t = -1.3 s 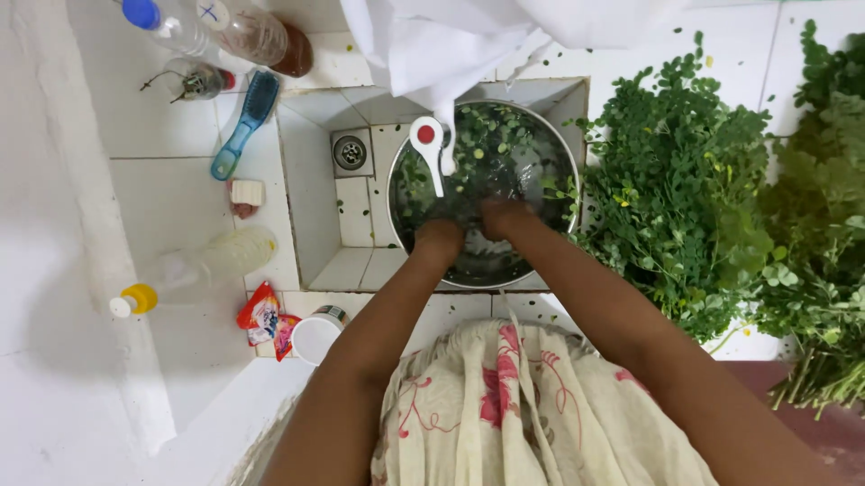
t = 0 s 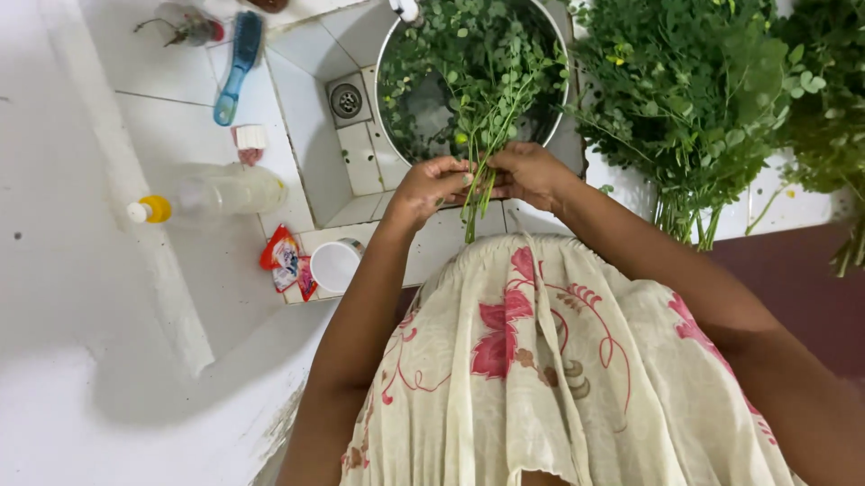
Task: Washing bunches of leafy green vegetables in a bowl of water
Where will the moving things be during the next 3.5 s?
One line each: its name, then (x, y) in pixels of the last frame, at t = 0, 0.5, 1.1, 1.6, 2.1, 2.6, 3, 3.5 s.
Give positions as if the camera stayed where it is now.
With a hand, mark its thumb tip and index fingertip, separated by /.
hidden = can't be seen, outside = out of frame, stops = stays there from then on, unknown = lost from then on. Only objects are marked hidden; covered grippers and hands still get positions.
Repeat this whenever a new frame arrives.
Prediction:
small bunch of leafy green stems: (495, 97) (489, 90) (468, 91) (443, 73) (458, 72) (464, 67) (448, 96) (415, 137)
left hand: (469, 173)/(465, 167) (459, 165)/(458, 178) (469, 192)/(471, 189) (412, 190)/(416, 163) (420, 148)/(419, 154) (392, 147)/(408, 121) (364, 141)/(363, 147) (325, 195)/(324, 197)
right hand: (482, 159)/(491, 159) (481, 162)/(483, 152) (469, 185)/(468, 176) (445, 150)/(435, 103) (477, 150)/(476, 123) (524, 59)/(513, 44) (517, 78)/(511, 53) (535, 81)/(528, 68)

